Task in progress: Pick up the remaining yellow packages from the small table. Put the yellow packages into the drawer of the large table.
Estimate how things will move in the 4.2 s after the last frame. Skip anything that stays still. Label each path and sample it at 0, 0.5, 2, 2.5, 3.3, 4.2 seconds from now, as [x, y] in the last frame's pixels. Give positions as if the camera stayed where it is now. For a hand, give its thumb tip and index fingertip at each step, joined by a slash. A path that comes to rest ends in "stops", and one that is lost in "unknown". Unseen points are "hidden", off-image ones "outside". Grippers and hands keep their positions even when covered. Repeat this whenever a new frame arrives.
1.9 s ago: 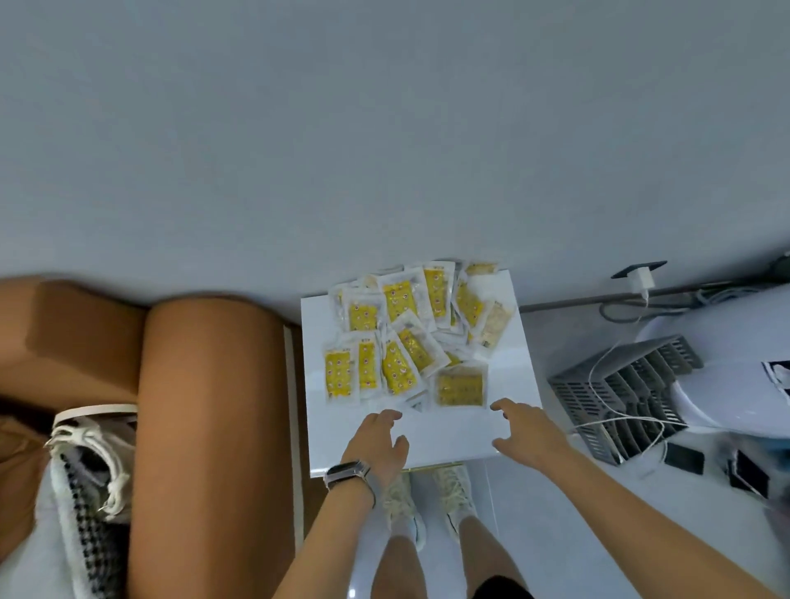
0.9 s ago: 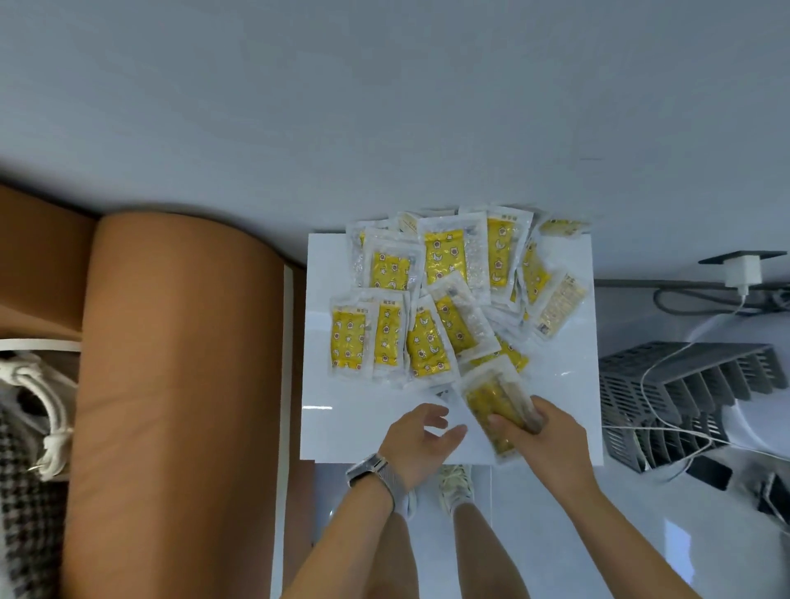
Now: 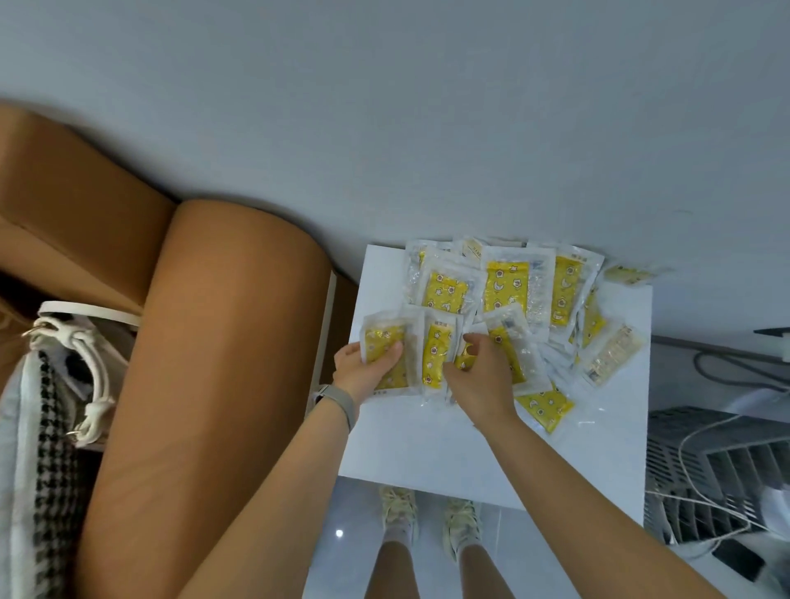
stack of yellow packets in clear wrappers: [388, 354] [411, 359] [320, 377] [363, 360] [396, 363] [352, 476]
stack of yellow packets in clear wrappers: [468, 352] [467, 355] [483, 381] [513, 408] [441, 359] [621, 464]
left hand: [412, 337]/[390, 347] [425, 347]/[417, 354] [328, 361]/[326, 352] [373, 338]/[382, 333] [404, 340]/[418, 342] [364, 459]/[377, 443]
right hand: [443, 363]/[461, 335] [450, 368]/[458, 342] [464, 385]/[469, 376] [499, 401]/[501, 392] [422, 357]/[428, 350] [616, 465]/[634, 413]

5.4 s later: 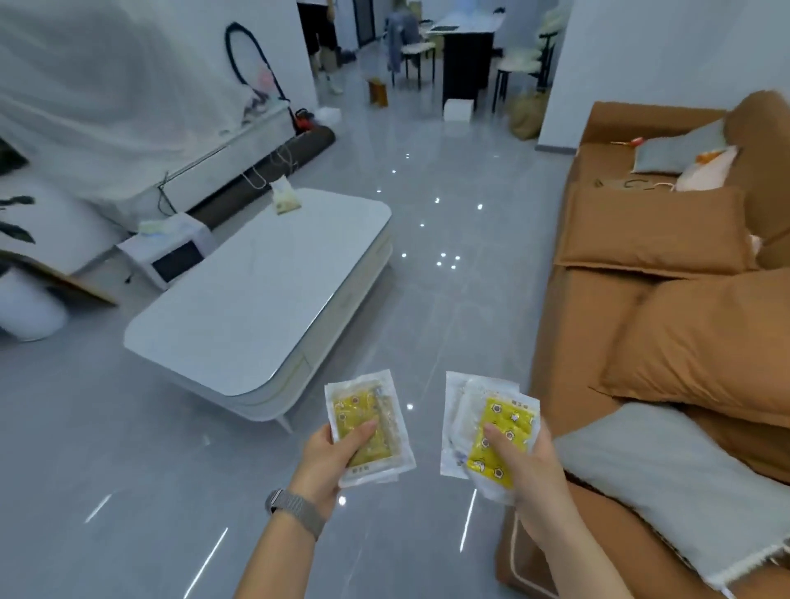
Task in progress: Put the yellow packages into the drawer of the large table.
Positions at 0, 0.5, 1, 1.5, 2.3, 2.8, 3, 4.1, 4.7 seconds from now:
stack of yellow packets in clear wrappers: [368, 427] [341, 289] [314, 247] [331, 268] [349, 285] [358, 288] stops
stack of yellow packets in clear wrappers: [494, 435] [431, 291] [372, 233] [360, 275] [349, 302] [364, 305] [364, 305] [368, 282] [374, 278]
white table drawer: hidden [343, 314] [343, 314] [343, 314] [344, 305] [358, 303] [361, 301] [380, 297] [380, 297]
left hand: [377, 427]/[375, 420] [350, 300]/[346, 301] [320, 258]/[317, 265] [334, 271]/[332, 279] [345, 289]/[340, 291] [354, 291]/[347, 294] [359, 296]/[351, 297] [352, 294]/[349, 295] [348, 295]/[353, 295]
right hand: [484, 429]/[492, 409] [426, 292]/[426, 292] [367, 237]/[368, 240] [359, 281]/[362, 281] [348, 303]/[347, 302] [363, 306]/[362, 304] [364, 306]/[362, 304] [362, 284]/[366, 286] [369, 280]/[367, 282]

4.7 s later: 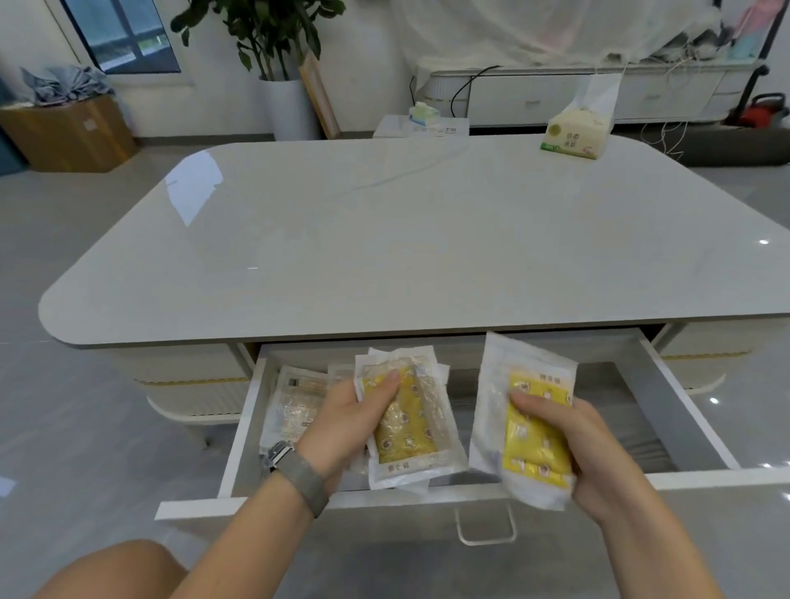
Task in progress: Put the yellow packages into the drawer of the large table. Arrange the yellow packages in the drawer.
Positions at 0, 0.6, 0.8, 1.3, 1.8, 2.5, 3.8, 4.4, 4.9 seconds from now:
stack of yellow packets in clear wrappers: [407, 417] [387, 404] [420, 416] [478, 418] [468, 406] [468, 406] hidden hidden hidden
stack of yellow packets in clear wrappers: [528, 422] [428, 407] [451, 422] [485, 405] [507, 413] [515, 404] hidden hidden hidden
white table drawer: [481, 513] [481, 513] [481, 513] [481, 513] [481, 513] [475, 502] [440, 366] [278, 111] hidden
left hand: [397, 371]/[414, 388] [422, 347]/[438, 349] [432, 372]/[422, 379] [417, 452]/[393, 448] [410, 434]/[399, 428] [418, 407]/[410, 415] [422, 365]/[416, 357] outside unknown
right hand: [504, 405]/[497, 405] [405, 369]/[422, 344] [430, 382]/[445, 363] [464, 380]/[480, 386] [476, 375]/[499, 363] [469, 500]/[484, 520] [431, 385]/[441, 368] [146, 145]/[187, 152] unknown

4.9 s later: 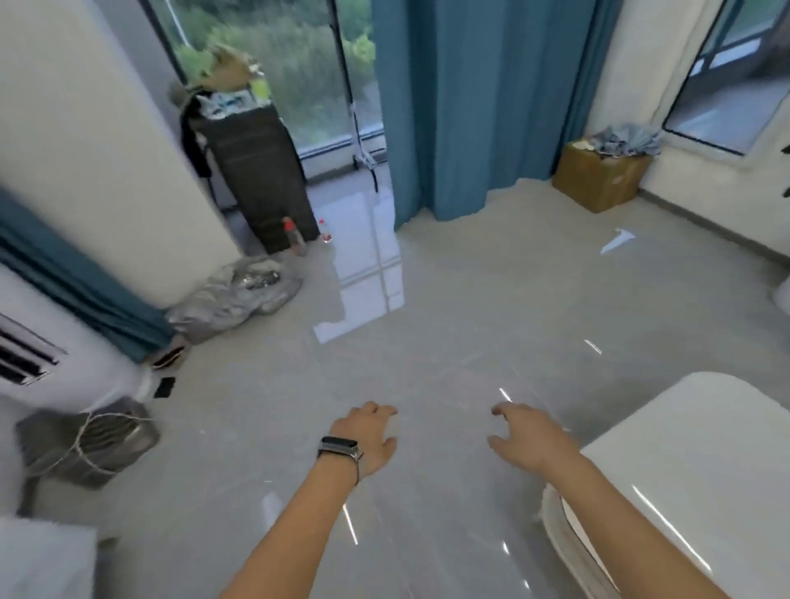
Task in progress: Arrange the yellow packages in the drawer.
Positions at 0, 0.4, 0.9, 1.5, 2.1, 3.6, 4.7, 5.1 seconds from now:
left hand: [397, 431]/[397, 402] [236, 388]/[230, 371] outside outside outside outside outside outside
right hand: [486, 435]/[491, 408] [325, 332]/[327, 313] [16, 439]/[7, 430] outside outside outside outside outside

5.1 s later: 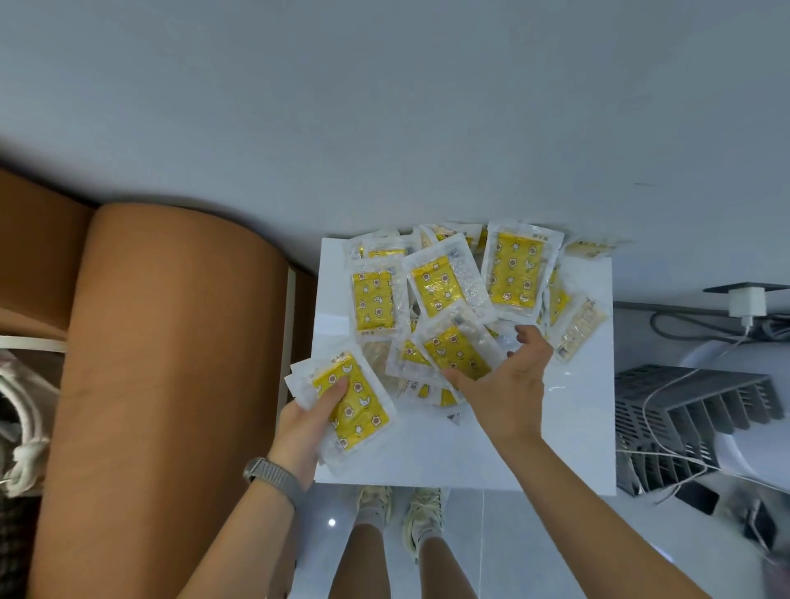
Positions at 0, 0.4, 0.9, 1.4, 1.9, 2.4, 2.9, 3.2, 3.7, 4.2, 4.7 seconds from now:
stack of yellow packets in clear wrappers: [348, 401] [348, 406] [344, 398] [348, 402] [345, 402] [351, 399] outside hidden hidden hidden hidden
stack of yellow packets in clear wrappers: [458, 351] [462, 357] [428, 282] [417, 290] [437, 308] [545, 372] outside hidden hidden hidden hidden
left hand: [347, 383]/[350, 379] [347, 386]/[349, 383] [343, 377]/[346, 374] [347, 383]/[349, 379] [345, 383]/[348, 377] [357, 388]/[362, 371] outside unknown
right hand: [438, 369]/[508, 325] [454, 378]/[480, 348] [417, 274]/[434, 293] [414, 308]/[433, 307] [429, 327]/[453, 343] [566, 371]/[563, 340] unknown

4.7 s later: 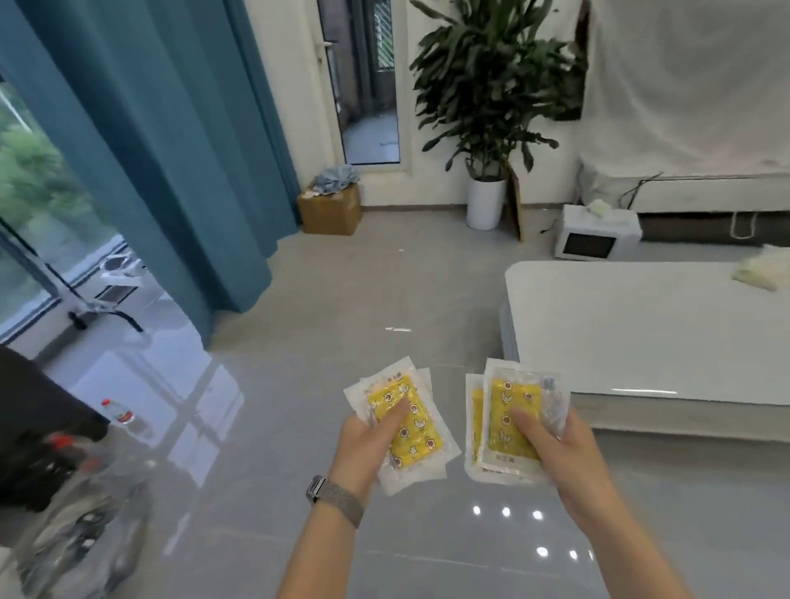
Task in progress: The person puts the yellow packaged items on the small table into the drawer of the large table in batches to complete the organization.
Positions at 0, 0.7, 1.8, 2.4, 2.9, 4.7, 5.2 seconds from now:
stack of yellow packets in clear wrappers: [405, 422] [602, 323] outside outside [744, 428] [736, 426] [730, 428]
stack of yellow packets in clear wrappers: [516, 421] [741, 370] outside outside outside [742, 428] [732, 427]
left hand: [410, 403]/[411, 400] [611, 311]/[613, 312] outside outside [746, 422]/[745, 422] [750, 409]/[732, 412] [741, 423]/[734, 422]
right hand: [514, 410]/[509, 397] [745, 361]/[742, 356] outside outside outside unknown

